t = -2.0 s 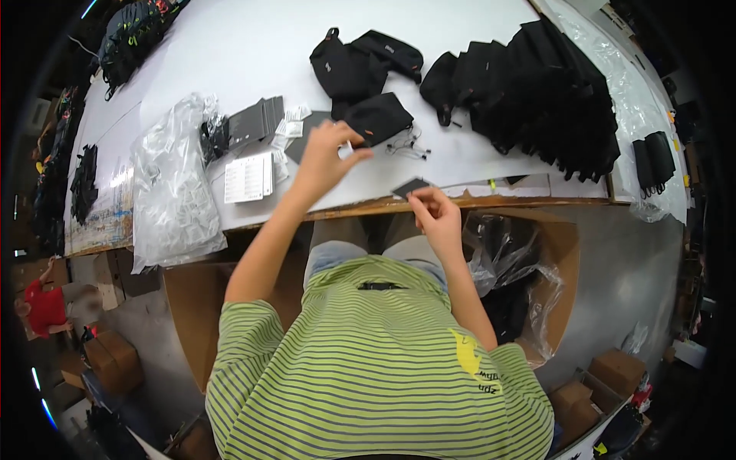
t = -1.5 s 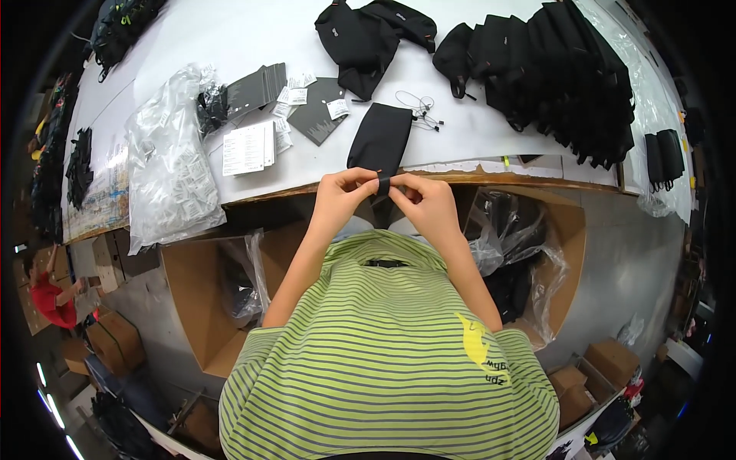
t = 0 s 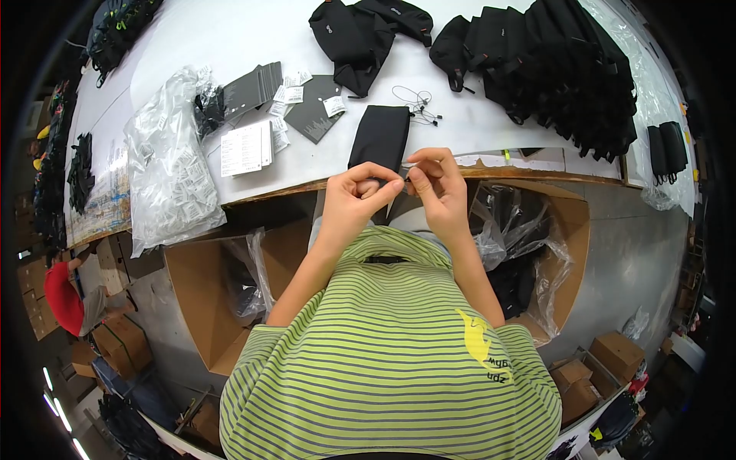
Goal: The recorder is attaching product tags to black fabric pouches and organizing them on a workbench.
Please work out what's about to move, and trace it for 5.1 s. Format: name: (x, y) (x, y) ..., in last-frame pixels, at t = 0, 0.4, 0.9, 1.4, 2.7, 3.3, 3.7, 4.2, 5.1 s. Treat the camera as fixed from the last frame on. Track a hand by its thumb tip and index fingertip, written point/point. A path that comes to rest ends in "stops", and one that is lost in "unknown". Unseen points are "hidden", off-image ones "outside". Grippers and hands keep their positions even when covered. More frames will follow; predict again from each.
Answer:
black zippered pouch: (379, 140) (380, 140) (380, 144) (387, 162) (358, 233) (358, 230) (379, 247) (376, 222) (388, 244)
dark gray hang tag: (393, 204) (394, 205) (419, 186) (427, 198) (414, 277) (451, 175) (425, 169) (451, 145) hidden
left hand: (399, 183)/(396, 183) (398, 185)/(396, 183) (406, 207)/(404, 200) (368, 158)/(388, 138) (345, 250)/(336, 239) (349, 246)/(353, 235) (369, 267)/(365, 254) (359, 247)/(350, 230) (373, 249)/(376, 238)
right hand: (409, 172)/(412, 162) (403, 174)/(405, 165) (406, 146)/(397, 163) (393, 156)/(408, 163) (436, 250)/(401, 257) (461, 174)/(458, 169) (436, 164)/(420, 178) (457, 146)/(459, 168) (395, 241)/(406, 236)

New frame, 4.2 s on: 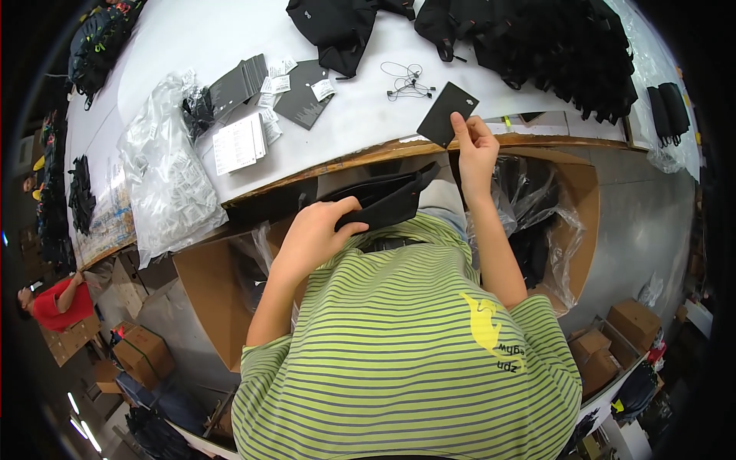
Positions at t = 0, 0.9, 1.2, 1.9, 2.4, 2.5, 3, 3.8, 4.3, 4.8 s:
black zippered pouch: (377, 202) (393, 224) (389, 227) (391, 160) (347, 140) (346, 134) (335, 127) (385, 158) (330, 125) (382, 135)
small white packet: (322, 90) (322, 90) (322, 90) (329, 110) hidden hidden hidden hidden hidden hidden
left hand: (363, 230)/(352, 213) (378, 230)/(379, 218) (374, 231)/(373, 218) (358, 109)/(356, 99) (345, 146)/(349, 128) (337, 133)/(339, 118) (322, 131)/(321, 111) (379, 149)/(386, 131) (309, 107)/(325, 97) (321, 132)/(307, 108)
right hand: (453, 115)/(458, 138) (400, 220)/(411, 213) (398, 216)/(407, 206) (424, 188)/(431, 177) (390, 173)/(395, 157) (421, 155)/(424, 139) (453, 159)/(458, 147) (416, 119)/(424, 112) (401, 192)/(402, 172) (423, 162)/(420, 129)

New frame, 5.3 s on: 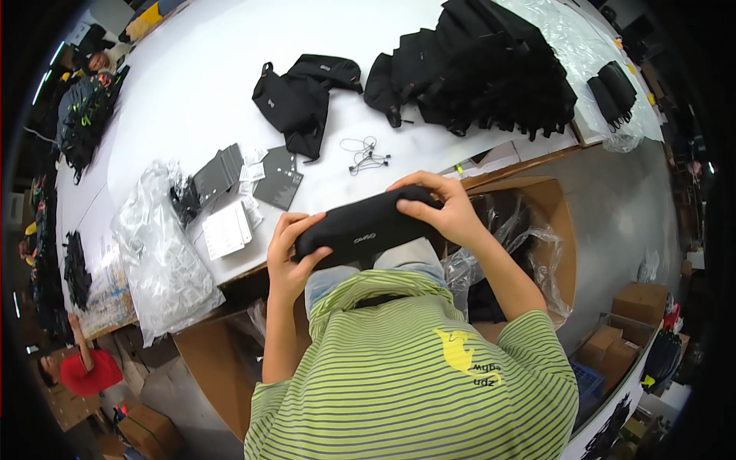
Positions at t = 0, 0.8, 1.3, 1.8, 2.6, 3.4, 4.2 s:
black zippered pouch: (368, 227) (496, 10) (489, 6) stops
gray and white hang tag: (227, 230) (227, 230) (227, 230) (222, 230) (292, 218) (340, 229) (352, 263)
thin black tag string: hidden hidden (379, 161) (426, 144) (382, 175) (369, 212) (375, 241)
left hand: (338, 254)/(320, 216) (217, 247)/(192, 248) (225, 246)/(204, 242) (217, 246)/(205, 247) (323, 221)/(292, 201) (349, 224)/(346, 210) (355, 235)/(358, 236)
right hand: (400, 207)/(393, 195) (521, 27)/(523, 6) (387, 167)/(390, 161) (443, 144)/(444, 138) (380, 181)/(384, 181) (365, 210)/(370, 209) (366, 241)/(371, 233)

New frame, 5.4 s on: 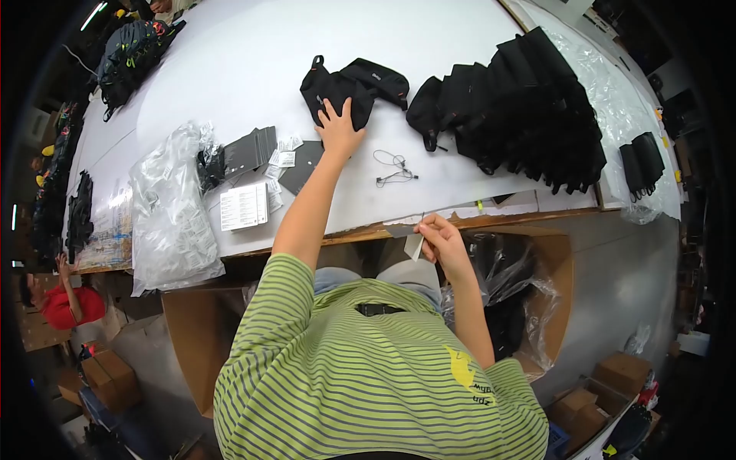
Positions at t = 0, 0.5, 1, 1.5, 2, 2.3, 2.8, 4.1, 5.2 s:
black zippered pouch: (327, 92) (354, 131) (341, 135) (359, 163) (356, 169) (355, 171) (356, 170) (360, 171) (359, 198)
black zippered pouch: (358, 106) (349, 164) (361, 175) stops
black zippered pouch: hidden (321, 159) (308, 143) stops
gray and white hang tag: (407, 237) (407, 232) (398, 237) (391, 236) (384, 236) (380, 236) (367, 231) (390, 215) hidden
thin black tag string: hidden hidden (405, 265) (378, 206) (359, 215) (355, 218) (361, 218) hidden hidden
left hand: (365, 129)/(352, 104) (304, 156)/(327, 150) (393, 139)/(401, 125) (366, 209)/(361, 206) (354, 219)/(353, 214) (338, 212)/(337, 212) (343, 211)/(347, 210) (376, 228)/(372, 224) (353, 212)/(355, 194)
right hand: (422, 225)/(420, 231) (423, 235)/(418, 238) (410, 240)/(406, 240) (387, 209)/(388, 208) (370, 225)/(371, 218) (374, 220)/(375, 215) (387, 215)/(389, 211) (384, 224)/(386, 228) (394, 206)/(393, 197)

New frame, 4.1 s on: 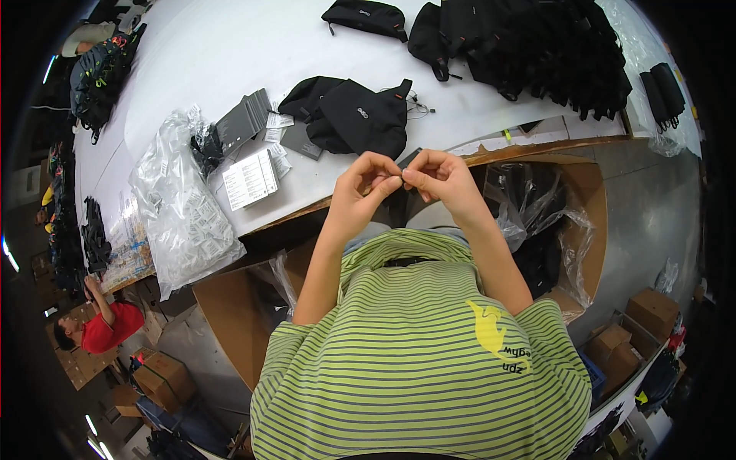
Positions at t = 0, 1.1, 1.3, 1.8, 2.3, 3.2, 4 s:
black zippered pouch: (362, 120) (375, 147) (378, 160) (375, 162) (332, 182) (403, 248) (392, 239)
gray and white hang tag: (409, 161) hidden hidden hidden (462, 171) (422, 158) hidden
left hand: (396, 178)/(390, 174) (367, 163)/(364, 144) (363, 174)/(365, 157) (352, 181)/(343, 171) (316, 202)/(307, 196) (390, 265)/(382, 251) (294, 116)/(276, 116)
right hand: (405, 172)/(408, 176) (412, 151)/(408, 140) (417, 166)/(414, 156) (405, 214)/(413, 151) (463, 186)/(457, 169) (428, 150)/(434, 163) (414, 251)/(421, 236)

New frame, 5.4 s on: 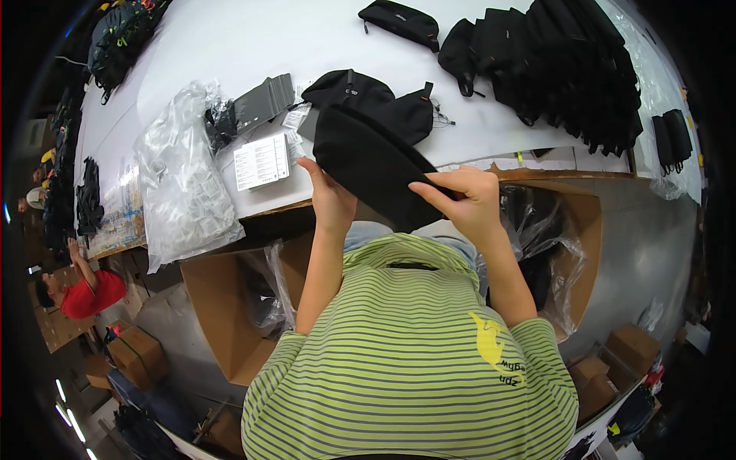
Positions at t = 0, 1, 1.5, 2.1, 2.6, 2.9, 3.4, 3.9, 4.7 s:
black zippered pouch: (377, 168) (392, 173) (390, 175) (383, 175) (352, 166) (370, 175) (404, 188) (366, 169) (382, 182)
left hand: (299, 159)/(337, 132) (332, 152)/(335, 142) (325, 154)/(335, 145) (339, 164)/(346, 147) (347, 163)/(356, 150) (374, 175)/(368, 152) (406, 191)/(409, 175) (356, 157)/(372, 152) (372, 165)/(392, 162)
right hand: (415, 191)/(424, 179) (424, 197)/(435, 185) (424, 197)/(433, 186) (411, 201)/(419, 187) (421, 189)/(427, 165) (427, 197)/(424, 171) (433, 158)/(436, 150) (409, 216)/(413, 212) (405, 197)/(408, 195)

